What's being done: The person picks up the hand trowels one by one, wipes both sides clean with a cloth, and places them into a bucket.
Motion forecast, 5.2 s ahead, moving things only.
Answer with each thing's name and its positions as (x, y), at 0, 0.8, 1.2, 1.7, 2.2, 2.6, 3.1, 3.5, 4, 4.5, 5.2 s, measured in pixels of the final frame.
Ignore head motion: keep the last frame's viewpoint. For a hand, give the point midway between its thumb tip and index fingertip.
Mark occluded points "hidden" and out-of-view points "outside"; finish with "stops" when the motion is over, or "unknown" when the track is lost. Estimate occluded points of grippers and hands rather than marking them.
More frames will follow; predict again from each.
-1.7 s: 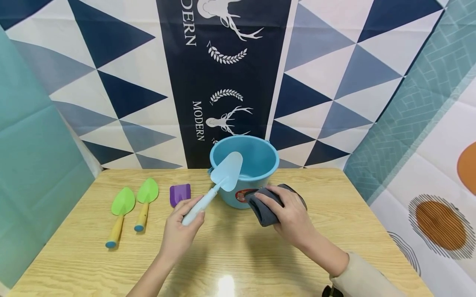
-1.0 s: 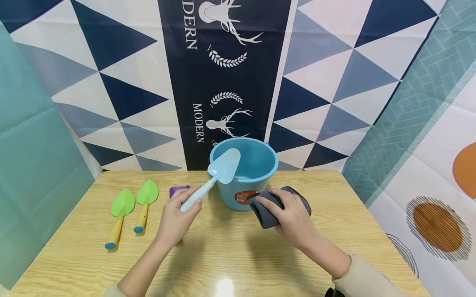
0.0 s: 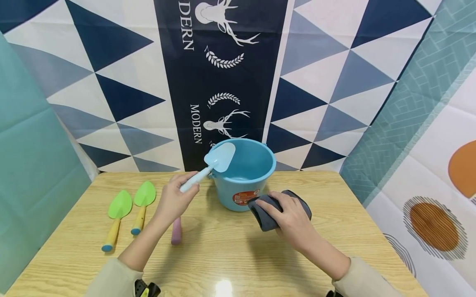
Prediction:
light blue trowel: (212, 166) (213, 164) (213, 163) (214, 162) (215, 162) (216, 161) (216, 162) (216, 163) (215, 162) (213, 156) (215, 157)
dark gray cloth: (277, 210) (278, 211) (276, 211) (271, 215) stops
left hand: (205, 179) (206, 173) (207, 172) (209, 170) (210, 168) (210, 166) (213, 162) (217, 158) (221, 156) stops
right hand: (272, 211) (273, 213) (270, 213) (266, 218) (262, 218) (262, 219) (262, 220) (263, 221) (266, 221) stops

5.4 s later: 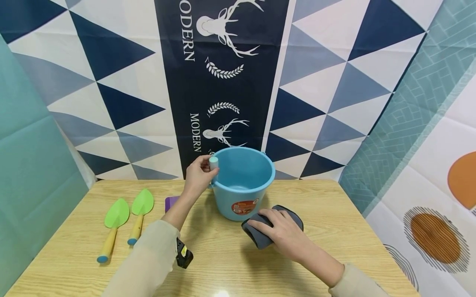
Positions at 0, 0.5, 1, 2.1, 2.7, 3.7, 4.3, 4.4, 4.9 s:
left hand: (223, 163) (223, 164) (223, 165) (222, 167) (219, 167) (189, 194) (180, 219) (180, 222) (181, 230)
right hand: (266, 229) (266, 230) (267, 230) (265, 229) (266, 227) (269, 223) (270, 221) stops

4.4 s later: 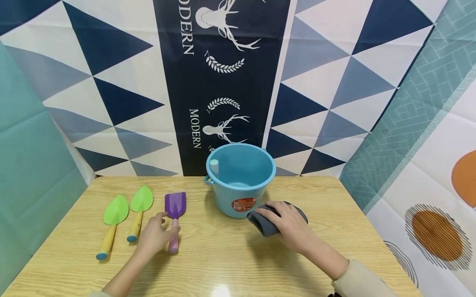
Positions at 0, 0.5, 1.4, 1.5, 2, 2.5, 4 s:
purple trowel with pink handle: (176, 218) (176, 218) (174, 218) (174, 218) (173, 219) (178, 222) (208, 235)
left hand: (179, 220) (181, 228) (182, 232) (180, 233) (175, 228) (178, 230) (202, 244)

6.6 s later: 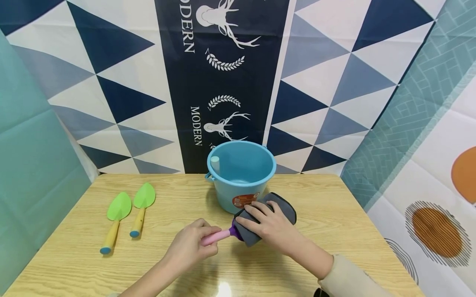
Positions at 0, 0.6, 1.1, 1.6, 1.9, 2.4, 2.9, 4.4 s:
purple trowel with pink handle: (232, 231) (229, 228) (229, 227) (232, 224) (231, 224) (227, 224) (229, 222) (231, 222)
dark gray cloth: (265, 219) (271, 213) (268, 213) (264, 215) (265, 215) (273, 212) (265, 219) (271, 212)
right hand: (253, 224) (261, 218) (259, 215) (253, 220) (253, 219) (262, 214) (250, 222) (259, 215)

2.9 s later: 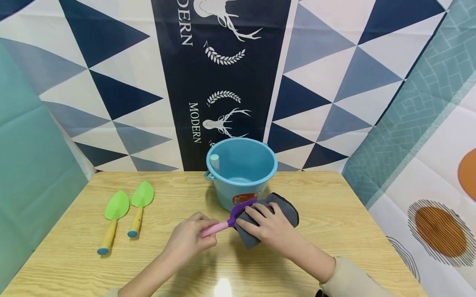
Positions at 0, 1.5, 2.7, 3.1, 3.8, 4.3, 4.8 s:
purple trowel with pink handle: (230, 223) (231, 224) (230, 220) (227, 221) (227, 217) (225, 217) (221, 216)
dark gray cloth: (266, 220) (272, 213) (270, 214) (276, 212) (270, 217) (274, 217) (277, 209)
left hand: (224, 230) (226, 232) (223, 229) (221, 229) (220, 226) (218, 226) (214, 225)
right hand: (251, 224) (260, 216) (254, 218) (263, 218) (258, 222) (263, 222) (271, 210)

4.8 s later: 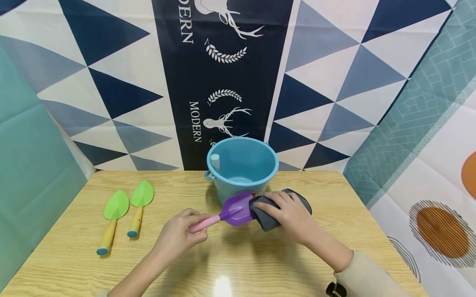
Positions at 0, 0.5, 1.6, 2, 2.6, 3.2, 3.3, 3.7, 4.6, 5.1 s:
purple trowel with pink handle: (222, 216) (225, 217) (233, 215) (237, 214) (234, 209) (242, 211) (241, 211) (237, 210) (242, 215) (238, 209)
dark gray cloth: (278, 210) (280, 205) (282, 205) (278, 213) (273, 214) (267, 221) (267, 222) (275, 210) (270, 223) (279, 206)
left hand: (215, 225) (216, 225) (226, 225) (230, 224) (227, 220) (235, 221) (235, 221) (231, 221) (235, 224) (232, 220)
right hand: (272, 210) (282, 198) (283, 189) (277, 193) (273, 196) (271, 200) (270, 204) (278, 192) (275, 200) (289, 189)

